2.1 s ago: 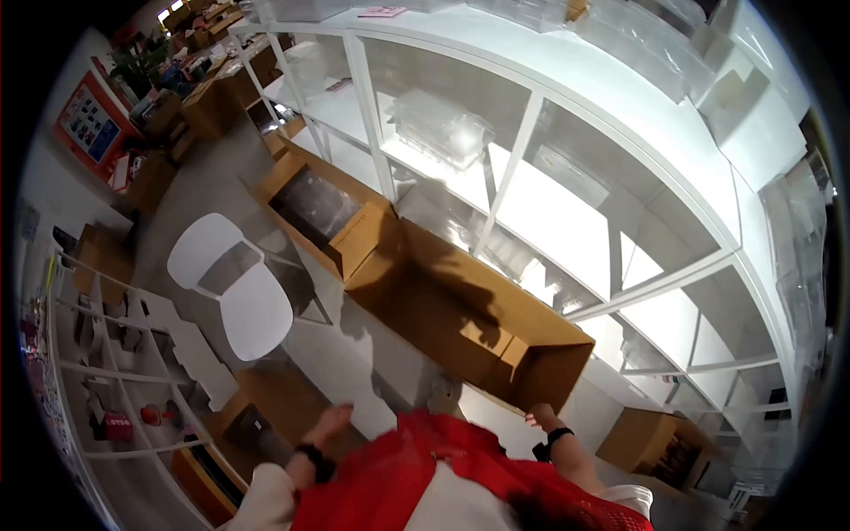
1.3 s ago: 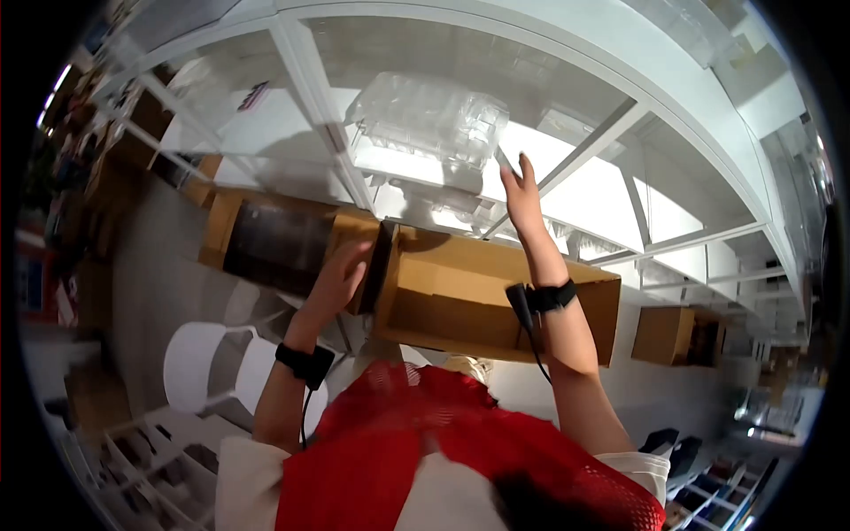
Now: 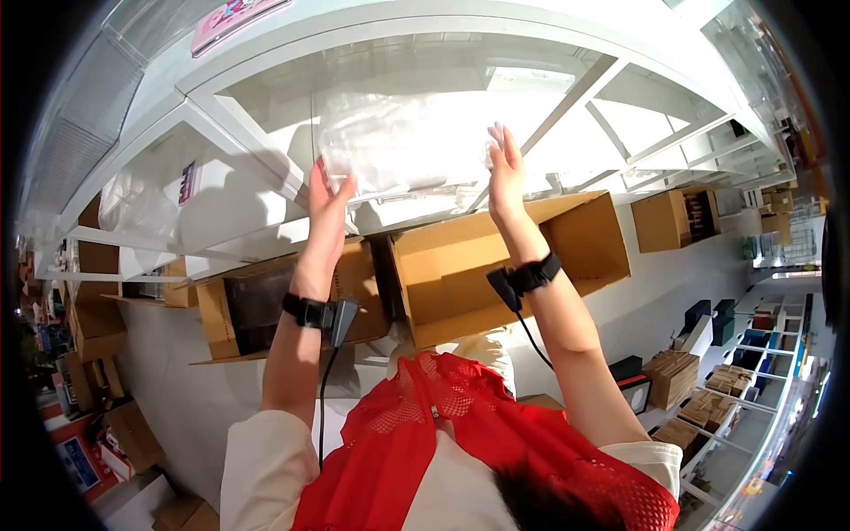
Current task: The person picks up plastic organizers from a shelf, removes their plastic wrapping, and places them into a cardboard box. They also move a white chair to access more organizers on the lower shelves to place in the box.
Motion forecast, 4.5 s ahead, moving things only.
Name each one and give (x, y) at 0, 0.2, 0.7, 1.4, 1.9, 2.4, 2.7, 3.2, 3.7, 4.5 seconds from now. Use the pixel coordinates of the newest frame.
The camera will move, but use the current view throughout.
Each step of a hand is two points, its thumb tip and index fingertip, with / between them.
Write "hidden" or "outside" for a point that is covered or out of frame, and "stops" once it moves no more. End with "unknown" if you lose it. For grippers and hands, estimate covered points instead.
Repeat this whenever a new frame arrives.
plastic-wrapped clear organizer: (405, 146) (415, 201) (425, 320) (482, 280) (419, 282) (416, 277) stops
long clear compartment organizer: hidden (388, 139) (388, 139) (388, 139) (388, 139) (388, 139) (388, 139) (388, 139) (401, 140) (399, 301)
left hand: (352, 174)/(328, 153) (360, 227)/(354, 209) (377, 303)/(382, 293) (415, 318)/(403, 312) (405, 331)/(404, 332) (409, 330)/(408, 331) (410, 328)/(405, 325) (413, 330)/(405, 325) (418, 324)/(409, 317) (405, 309)/(397, 302)
right hand: (493, 147)/(500, 125) (491, 209)/(500, 188) (462, 338)/(459, 323) (484, 295)/(480, 296) (429, 297)/(428, 287) (426, 287)/(424, 275) (453, 284)/(451, 273) (471, 239)/(466, 220) (467, 137)/(464, 138) (465, 273)/(495, 234)

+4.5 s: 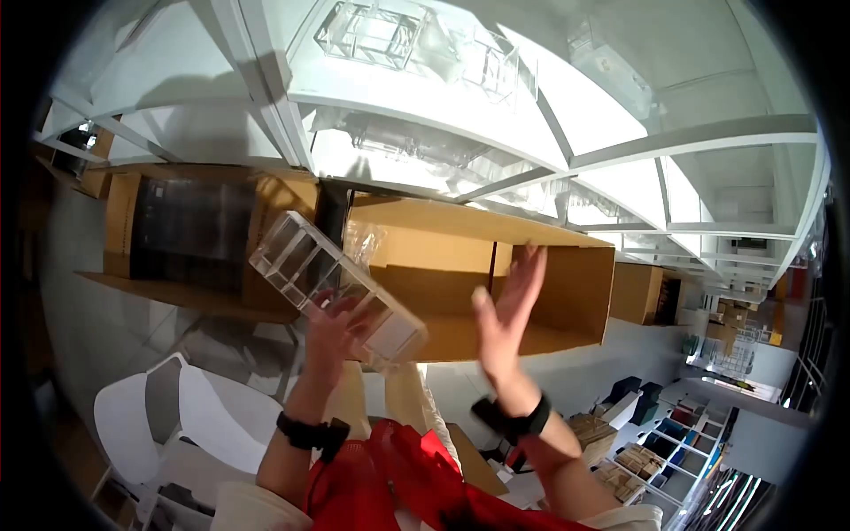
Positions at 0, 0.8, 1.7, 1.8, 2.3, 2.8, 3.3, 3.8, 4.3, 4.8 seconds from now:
long clear compartment organizer: (337, 289) (333, 310) (361, 297) (377, 291) (403, 324) (418, 303) (359, 257) (355, 256) (369, 251) (369, 251)
clear plastic organizer: (418, 46) (399, 80) (387, 279) (386, 292) (402, 314) (418, 303) (359, 256) (355, 256) (369, 251) (369, 251)
left hand: (345, 310)/(335, 291) (319, 316)/(322, 304) (365, 315)/(361, 298) (370, 320)/(370, 295) (372, 324)/(402, 311) (353, 309)/(339, 273) (334, 315)/(332, 307) (336, 315)/(335, 308) (339, 314)/(329, 300) (430, 228)/(427, 174)
right hand: (471, 292)/(544, 249) (427, 122)/(476, 56) (389, 350)/(439, 298) (394, 357)/(439, 304) (422, 347)/(431, 317) (426, 295)/(410, 299) (358, 266)/(375, 258) (351, 261)/(369, 252) (397, 283)/(407, 260) (555, 114)/(573, 84)

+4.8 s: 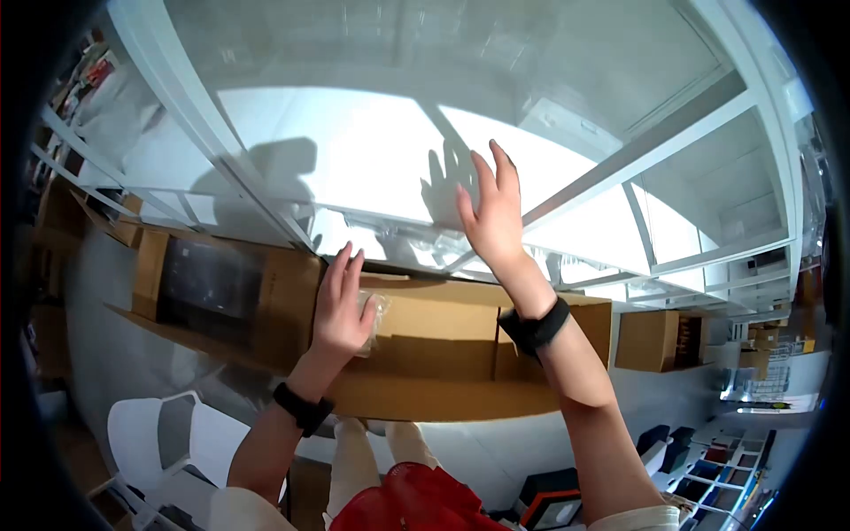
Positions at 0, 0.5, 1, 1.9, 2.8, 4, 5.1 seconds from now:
white chair: (193, 445) (193, 445) (193, 445) (193, 445) (193, 445) (193, 445) (218, 449)
long clear organizer in plastic bag: hidden (484, 24) (484, 24) (490, 32) (485, 17) (363, 157) (381, 184)
left hand: (370, 299)/(360, 256) (392, 131)/(418, 83) outside outside outside (345, 227)/(265, 203) (126, 441)/(105, 435)
right hand: (466, 187)/(478, 155) (446, 178)/(461, 160) (453, 177)/(463, 166) (455, 179)/(464, 164) (452, 180)/(461, 164) (457, 176)/(468, 157) (507, 158)/(510, 151)

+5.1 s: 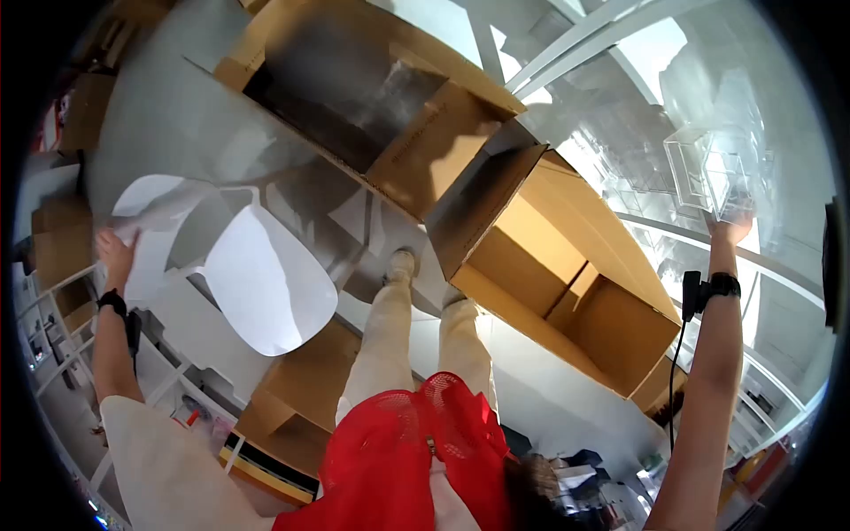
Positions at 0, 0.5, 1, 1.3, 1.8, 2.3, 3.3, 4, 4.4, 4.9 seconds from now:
white chair: (246, 265) (247, 281) (288, 298) (323, 292) (334, 346) (361, 397) (318, 319) (378, 344) (399, 299) (399, 299)
left hand: (132, 233)/(107, 222) (124, 237)/(116, 245) (147, 205)/(129, 224) (158, 179)/(157, 158) (165, 334)/(155, 344) (256, 397)/(243, 406) (168, 300)/(143, 306) (241, 324)/(212, 330) (325, 297)/(309, 261) (480, 212)/(472, 202)
right hand: (740, 196)/(739, 190) (719, 201)/(739, 189) (724, 172)/(732, 173) (727, 176)/(725, 174) (720, 177)/(722, 170) (717, 171)/(717, 163) (721, 173)/(719, 164) (721, 177)/(720, 168) (726, 188)/(727, 178) (724, 227)/(727, 209)

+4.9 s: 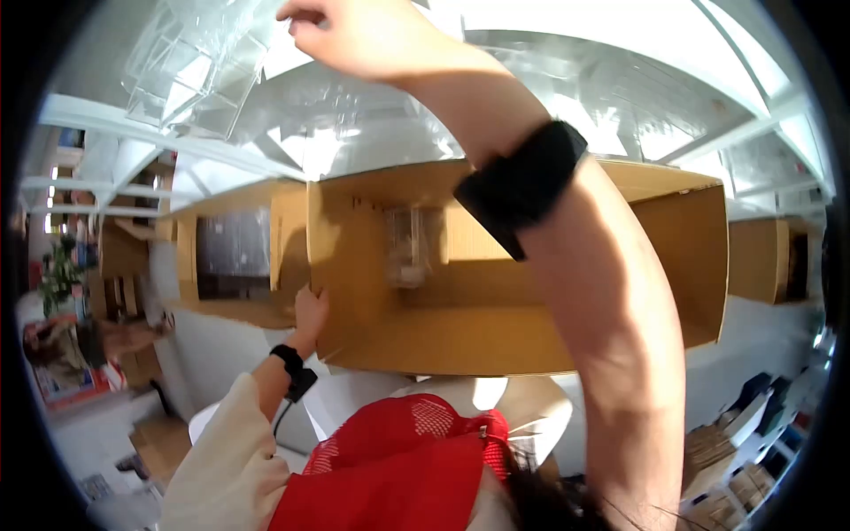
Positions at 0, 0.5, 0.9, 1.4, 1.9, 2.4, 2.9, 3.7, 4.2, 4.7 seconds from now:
long open cardboard box with upright flaps: (505, 265) (495, 254) (456, 276) (452, 266) stops
long clear organizer in plastic bag: (199, 64) (199, 64) (199, 64) (199, 64) (237, 65) (226, 163) (287, 11) (277, 141) (423, 241) (393, 289)
clear divided organizer tray: hidden hidden hidden (196, 129) (196, 129) (195, 105) (194, 80) (211, 59) stops
small clear plastic piece: hidden hidden hidden hidden hidden hidden hidden (221, 201) (210, 257) (271, 264)
left hand: (321, 286)/(314, 282) (317, 254)/(320, 242) (299, 261)/(300, 249) (137, 124)/(130, 94) (139, 70)/(165, 45) (86, 166)/(116, 94) (175, 93)/(175, 54) (220, 229)/(241, 198) (200, 268)/(226, 251) (263, 278)/(286, 255)
right hand: (305, 33)/(291, 23) (549, 457)/(572, 436) (459, 482)/(482, 459) (263, 154)/(289, 88) (170, 12)/(183, 6) (171, 104)/(185, 76) outside (250, 201)/(278, 158) (427, 286)/(387, 253) (391, 313)/(394, 296)

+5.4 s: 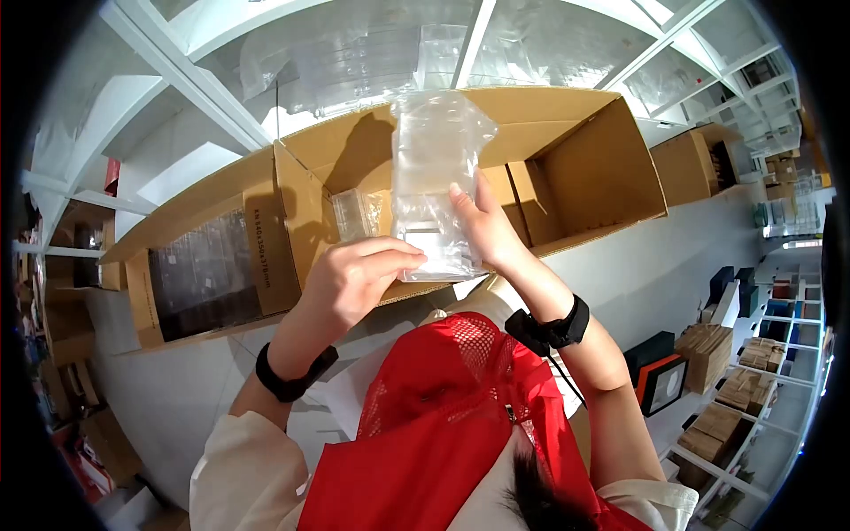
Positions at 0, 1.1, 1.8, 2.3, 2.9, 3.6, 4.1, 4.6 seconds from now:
long clear organizer in plastic bag: (438, 186) (427, 168) (419, 195) (403, 220) (412, 226) (424, 238) (423, 250) (384, 220)
left hand: (400, 266)/(417, 254) (423, 277)/(428, 261) (416, 254)/(390, 191) (382, 255)/(371, 223) (394, 259)/(376, 220) (419, 272)/(393, 230) (410, 258)/(388, 240) (367, 220)/(374, 222)
right hand: (452, 187)/(466, 169) (440, 194)/(458, 167) (439, 179)/(438, 169) (410, 245)/(411, 224) (420, 254)/(415, 233) (438, 229)/(441, 220) (425, 215)/(425, 213) (432, 144)/(429, 156)

